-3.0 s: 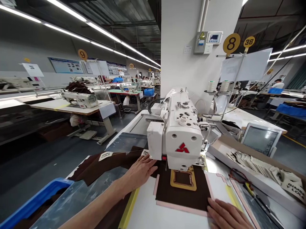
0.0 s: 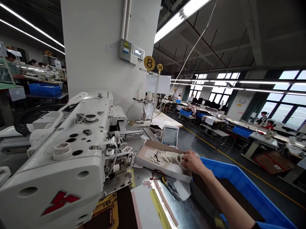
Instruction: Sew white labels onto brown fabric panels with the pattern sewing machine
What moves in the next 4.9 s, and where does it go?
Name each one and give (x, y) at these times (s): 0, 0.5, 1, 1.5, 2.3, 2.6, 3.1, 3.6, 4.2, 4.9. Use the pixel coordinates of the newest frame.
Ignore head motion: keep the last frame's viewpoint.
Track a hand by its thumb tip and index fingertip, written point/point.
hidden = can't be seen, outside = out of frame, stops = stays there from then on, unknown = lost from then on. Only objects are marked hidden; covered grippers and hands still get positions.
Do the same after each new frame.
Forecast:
white BIMBA Y LOLA label: (184, 160) (160, 193) outside outside outside outside outside outside stops
brown fabric panel: (117, 213) (117, 213) (117, 213) outside outside outside outside outside outside outside

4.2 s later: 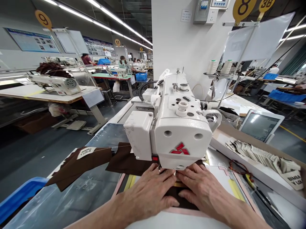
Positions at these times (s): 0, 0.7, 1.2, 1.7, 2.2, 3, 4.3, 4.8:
white BIMBA Y LOLA label: (175, 173) (175, 172) (175, 173) (175, 173) (175, 173) (182, 174) (180, 175) (176, 172)
brown fabric panel: (175, 191) (175, 191) (176, 191) (175, 191) (176, 190) (186, 191) (181, 188) (176, 188)
left hand: (179, 204)/(179, 178) (171, 196)/(177, 177) (176, 201)/(179, 181) (174, 201)/(179, 183) (176, 202)/(179, 181) (181, 215)/(179, 179) (175, 209)/(180, 182) (172, 202)/(178, 177)
right hand: (182, 192)/(176, 179) (180, 191)/(177, 182) (181, 189)/(176, 180) (181, 189)/(175, 181) (182, 185)/(175, 179) (199, 186)/(189, 177) (188, 195)/(185, 182) (180, 194)/(175, 177)

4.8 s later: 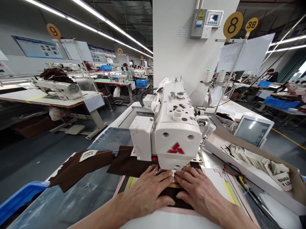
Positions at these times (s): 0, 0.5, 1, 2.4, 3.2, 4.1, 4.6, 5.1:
white BIMBA Y LOLA label: (174, 174) (173, 174) (174, 173) (175, 176) (174, 177) (173, 171) (173, 171) (165, 176)
brown fabric panel: (174, 190) (174, 191) (174, 190) (172, 190) (171, 192) (171, 181) (171, 181) (164, 191)
left hand: (170, 202)/(175, 178) (168, 199)/(176, 181) (174, 200)/(177, 180) (160, 207)/(166, 182) (161, 207)/(168, 184) (162, 189)/(167, 174) (161, 190)/(166, 174) (150, 198)/(159, 182)
right hand: (177, 194)/(172, 178) (178, 195)/(173, 177) (178, 193)/(172, 176) (179, 191)/(172, 180) (179, 191)/(172, 182) (180, 179)/(173, 173) (180, 180)/(173, 173) (175, 202)/(169, 184)

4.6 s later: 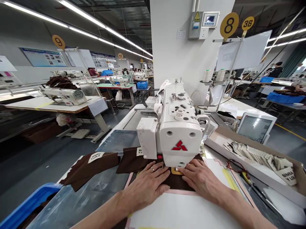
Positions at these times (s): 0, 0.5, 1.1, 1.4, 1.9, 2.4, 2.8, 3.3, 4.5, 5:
white BIMBA Y LOLA label: (178, 169) (170, 172) (176, 169) (176, 168) (176, 169) (176, 170) (177, 170) (179, 168) (180, 172) (180, 172)
brown fabric panel: (176, 178) (170, 187) (174, 186) (173, 187) (175, 186) (177, 186) (177, 186) (177, 182) (176, 180) (181, 186)
left hand: (167, 187)/(171, 172) (157, 194)/(165, 179) (170, 194)/(177, 174) (173, 201)/(179, 174) (171, 199)/(177, 176) (169, 197)/(178, 175) (170, 196)/(179, 176) (168, 189)/(178, 174) (153, 203)/(162, 186) (165, 202)/(172, 193)
right hand: (185, 177)/(177, 171) (181, 198)/(174, 181) (180, 201)/(174, 183) (183, 199)/(177, 185) (184, 193)/(178, 183) (189, 174)/(185, 173) (189, 173)/(186, 173) (189, 173)/(187, 174) (196, 189)/(190, 185) (198, 204)/(194, 191)

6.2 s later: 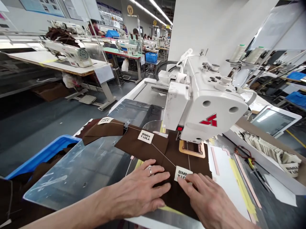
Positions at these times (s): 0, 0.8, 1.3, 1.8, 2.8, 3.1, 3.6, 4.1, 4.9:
white BIMBA Y LOLA label: (184, 176) (184, 174) (189, 172) (191, 172) (182, 171) (184, 174) (184, 175) (188, 176) (187, 174)
left hand: (165, 203)/(171, 188) (171, 175)/(167, 175) (165, 170)/(168, 169) (163, 173)/(170, 167) (164, 175)/(171, 169) (164, 174)/(171, 168) (164, 175)/(172, 169) (165, 175)/(173, 168) (164, 173)/(172, 167)
right hand: (194, 193)/(178, 181) (185, 188)/(176, 180) (184, 186)/(179, 182) (185, 185)/(180, 183) (179, 177)/(184, 195) (181, 179)/(185, 196) (181, 181)/(183, 195) (182, 184)/(187, 200) (180, 181)/(186, 197)

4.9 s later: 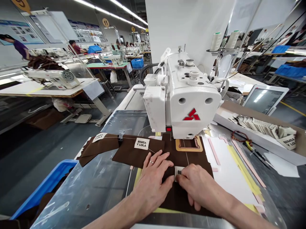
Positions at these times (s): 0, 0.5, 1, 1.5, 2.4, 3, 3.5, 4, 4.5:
left hand: (165, 176)/(172, 169) (172, 183)/(179, 176) (173, 183)/(178, 176) (172, 183)/(178, 177) (171, 183)/(176, 178) (170, 183)/(175, 178) (170, 181)/(176, 178) (169, 183)/(175, 179) (170, 185)/(176, 180)
right hand: (182, 180)/(189, 195) (180, 168)/(186, 179) (180, 166)/(185, 179) (180, 167)/(185, 179) (183, 171)/(186, 178) stops

